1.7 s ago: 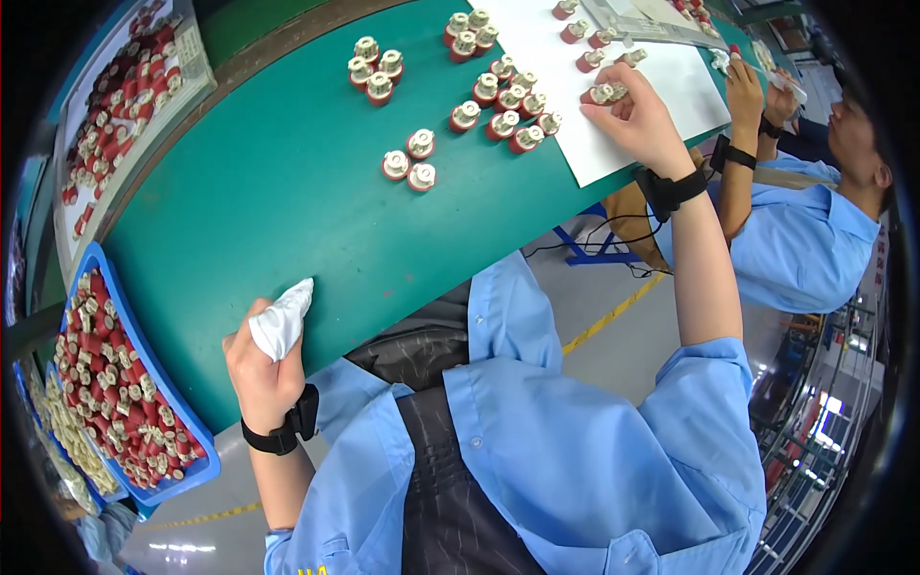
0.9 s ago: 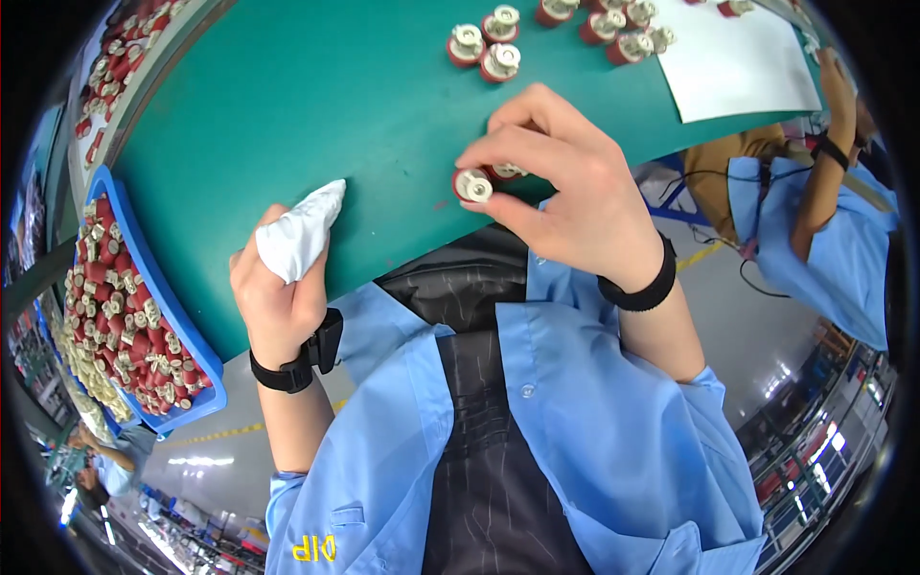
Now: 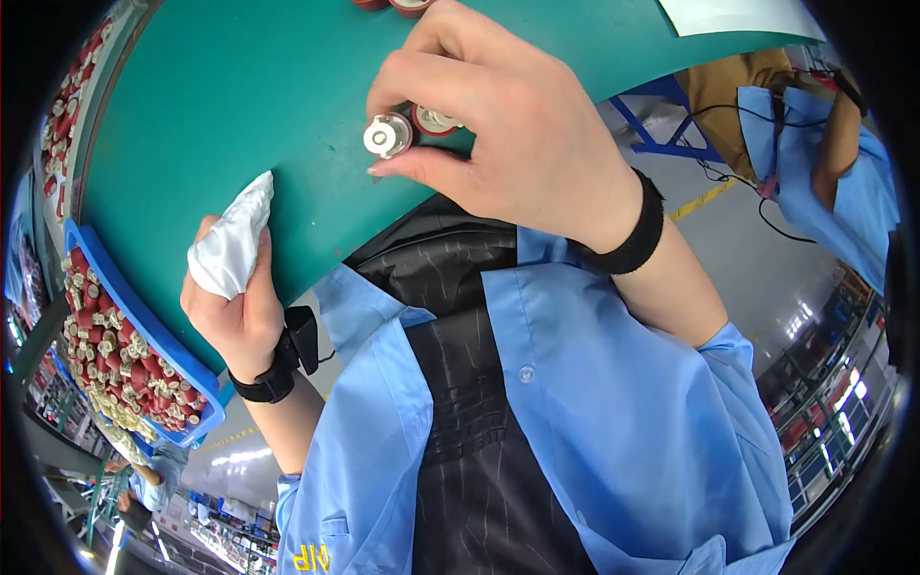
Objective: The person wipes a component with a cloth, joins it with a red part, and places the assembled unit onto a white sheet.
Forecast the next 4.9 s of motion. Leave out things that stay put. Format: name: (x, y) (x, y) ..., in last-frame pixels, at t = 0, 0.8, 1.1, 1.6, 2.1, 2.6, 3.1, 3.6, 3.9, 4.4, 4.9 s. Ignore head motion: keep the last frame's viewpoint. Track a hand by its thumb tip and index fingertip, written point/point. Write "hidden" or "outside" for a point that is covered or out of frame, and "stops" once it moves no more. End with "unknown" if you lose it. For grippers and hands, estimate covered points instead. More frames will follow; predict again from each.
white cloth: (231, 241) (234, 242) (238, 247) (233, 246) (234, 242) (237, 237) (245, 239) (244, 242) (247, 242) (245, 242) (259, 238)
red and white component: (387, 135) (376, 138) (376, 138) (376, 138) (376, 138) (351, 142) (377, 152) (377, 152) (377, 152) (405, 137) outside
red and white component: (436, 118) (436, 118) (430, 122) (431, 122) (444, 130) (438, 120) (428, 136) (428, 136) (426, 126) (451, 123) outside
left hand: (257, 235)/(246, 220) (263, 234)/(250, 220) (264, 234)/(252, 222) (260, 236)/(249, 224) (254, 240)/(247, 210) (259, 233)/(252, 216) (267, 233)/(259, 217) (268, 236)/(261, 222) (267, 236)/(261, 222) (267, 236)/(263, 215) (276, 241)/(273, 203)
right hand: (397, 164)/(413, 130) (418, 143)/(402, 104) (437, 132)/(405, 92) (447, 134)/(416, 73) (451, 118)/(407, 81) (410, 141)/(428, 101) (378, 181)/(391, 124) (402, 164)/(381, 114) (411, 162)/(380, 110) (412, 155)/(401, 110) (494, 14)/outside

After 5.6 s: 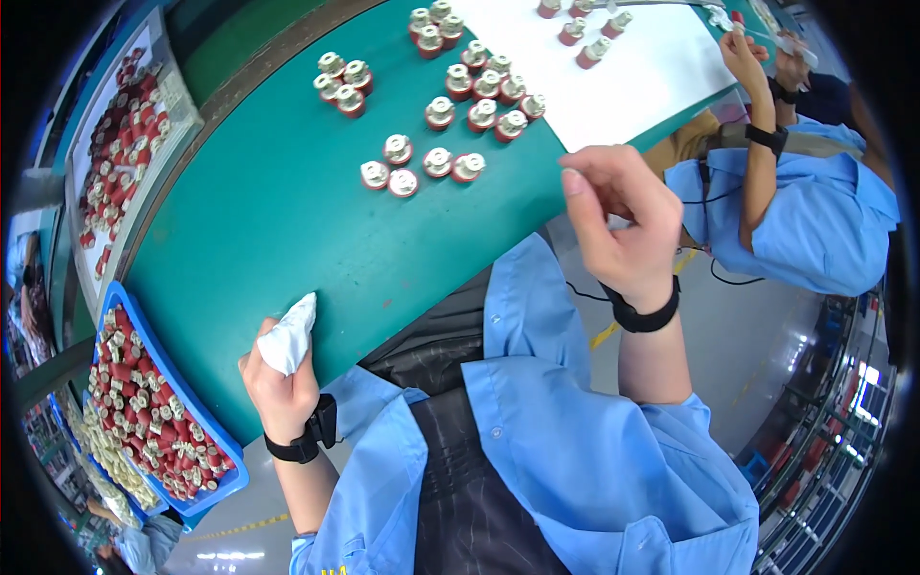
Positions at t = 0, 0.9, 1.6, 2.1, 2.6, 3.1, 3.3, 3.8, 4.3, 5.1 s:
white cloth: (287, 336) (288, 340) (278, 356) (283, 344) (285, 347) (281, 346) (287, 343) (286, 343) (297, 336) (292, 333)
red and white component: (615, 24) (615, 24) (615, 24) (615, 24) (615, 24) (615, 24) (615, 24) (615, 24) (611, 31) (603, 49)
red and white component: hidden hidden (632, 36) (632, 36) (632, 36) (632, 36) (632, 36) (633, 39) (633, 43) (619, 58)
right hand: (571, 171)/(571, 158) (596, 21)/(586, 51) (596, 39)/(594, 58) (638, 33)/(629, 61) (646, 14)/(634, 44) (637, 19)/(626, 44) (641, 16)/(625, 47) (613, 7)/(624, 47) (611, 14)/(628, 51) (594, 70)/(597, 52)

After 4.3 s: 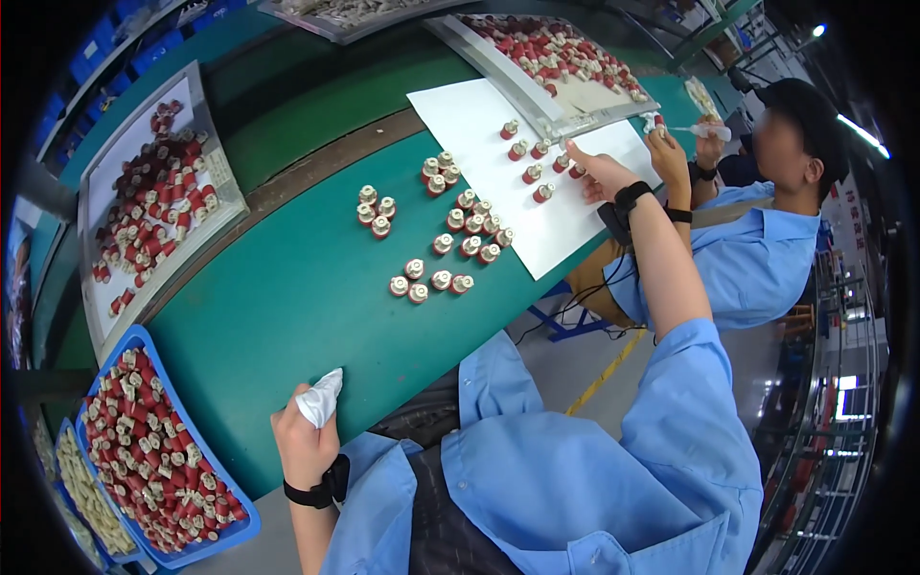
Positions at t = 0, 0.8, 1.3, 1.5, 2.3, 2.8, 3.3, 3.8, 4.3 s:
red and white component: (532, 174) (532, 174) (514, 185) (516, 193) (525, 190) (531, 188) (537, 193) (342, 329) (342, 337)
red and white component: (542, 193) (541, 191) (541, 195) (541, 192) hidden hidden hidden hidden (356, 321)
red and white component: (562, 162) (554, 182) hidden hidden hidden hidden (552, 206) (461, 271) (363, 345)
red and white component: (578, 170) (566, 188) hidden hidden hidden hidden hidden hidden hidden
right hand: (564, 144)/(575, 172) (547, 196)/(550, 180) (533, 208)/(541, 189) (532, 205)/(539, 191) (509, 209)/(511, 185) (519, 189)/(528, 181) (520, 206)/(527, 194) (352, 339)/(343, 318) (357, 348)/(341, 304)

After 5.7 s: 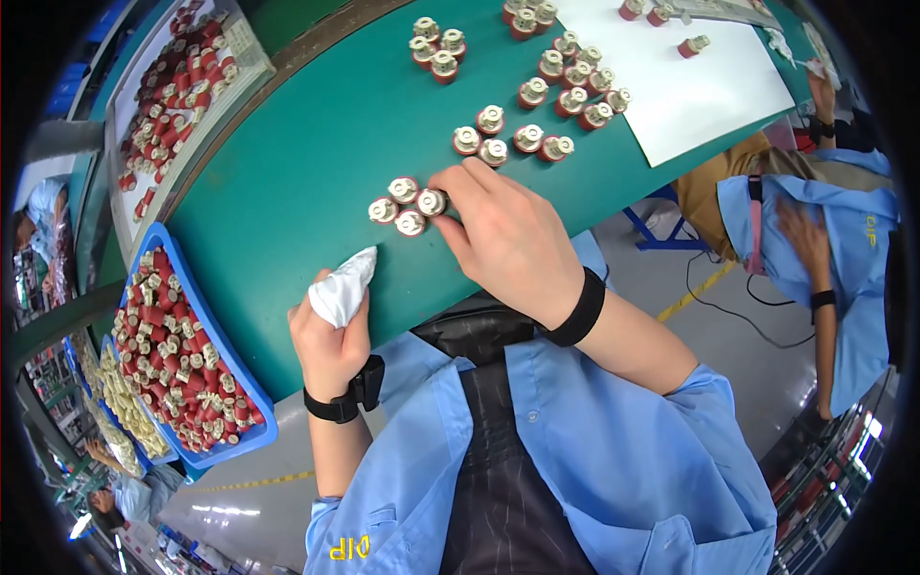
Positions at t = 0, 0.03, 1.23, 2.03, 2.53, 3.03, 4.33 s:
red and white component: (631, 9) (631, 9) (631, 9) (631, 9) (631, 9) (630, 11) (472, 242)
red and white component: (658, 14) (658, 14) (658, 14) (658, 14) (650, 29) (645, 20) (485, 261)
right hand: (446, 224)/(446, 190) (449, 224)/(448, 188) (696, 31)/(685, 51) (694, 29)/(675, 50) (653, 11)/(645, 37) (615, 7)/outside (489, 245)/(481, 230)

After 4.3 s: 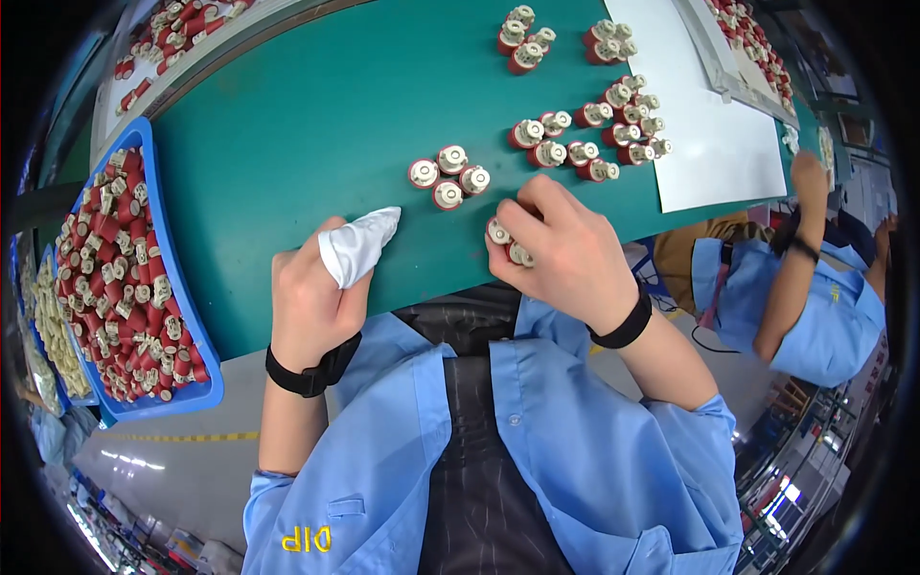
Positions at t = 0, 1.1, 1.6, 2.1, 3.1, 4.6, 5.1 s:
white cloth: (355, 246) (351, 245) (346, 244) (339, 241) (338, 242) (403, 255) (390, 250)
red and white component: (423, 174) (423, 174) (423, 174) (423, 174) (423, 174) (369, 60) (353, 56)
red and white component: (447, 194) (447, 194) (447, 194) (447, 194) (447, 194) (390, 76) (371, 73)
red and white component: hidden (507, 218) (424, 172) stops
red and white component: (499, 231) (517, 247) (449, 194) stops
red and white component: (520, 253) hidden hidden (454, 158) stops
left hand: (361, 258)/(380, 229) (359, 253)/(376, 228) (355, 252)/(372, 228) (351, 248)/(359, 226) (351, 246)/(359, 228) (386, 273)/(395, 252) (379, 269)/(401, 240)
right hand: (507, 239)/(510, 222) (493, 243)/(509, 205) (494, 261)/(509, 197) (541, 278)/(562, 226) (513, 255)/(523, 214) (374, 95)/(348, 51) (398, 72)/outside

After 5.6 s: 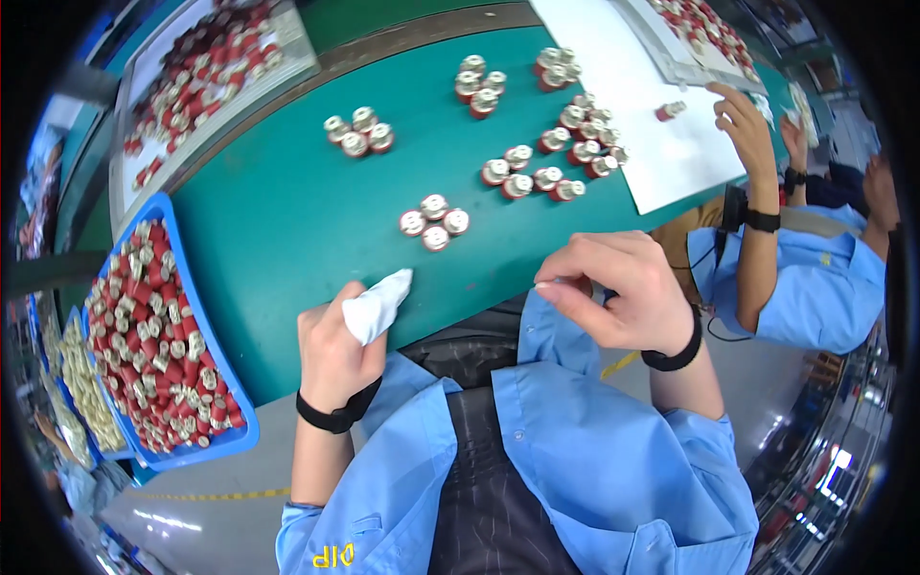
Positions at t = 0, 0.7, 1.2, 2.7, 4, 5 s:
white cloth: (375, 306) (390, 332) (399, 339) (413, 333) (435, 327) (425, 314)
red and white component: (670, 111) (670, 111) (666, 109) (530, 277) (474, 276) (472, 283)
left hand: (379, 317)/(396, 288) (403, 350)/(412, 331) (411, 349)/(420, 333) (445, 344)/(433, 337) (419, 332)/(438, 319) (399, 321)/(423, 305)
right hand: (550, 287)/(554, 282) (682, 98)/(664, 107) (666, 94)/(654, 109) (530, 262)/(514, 260) (475, 290)/(479, 267) (481, 290)/(476, 275)

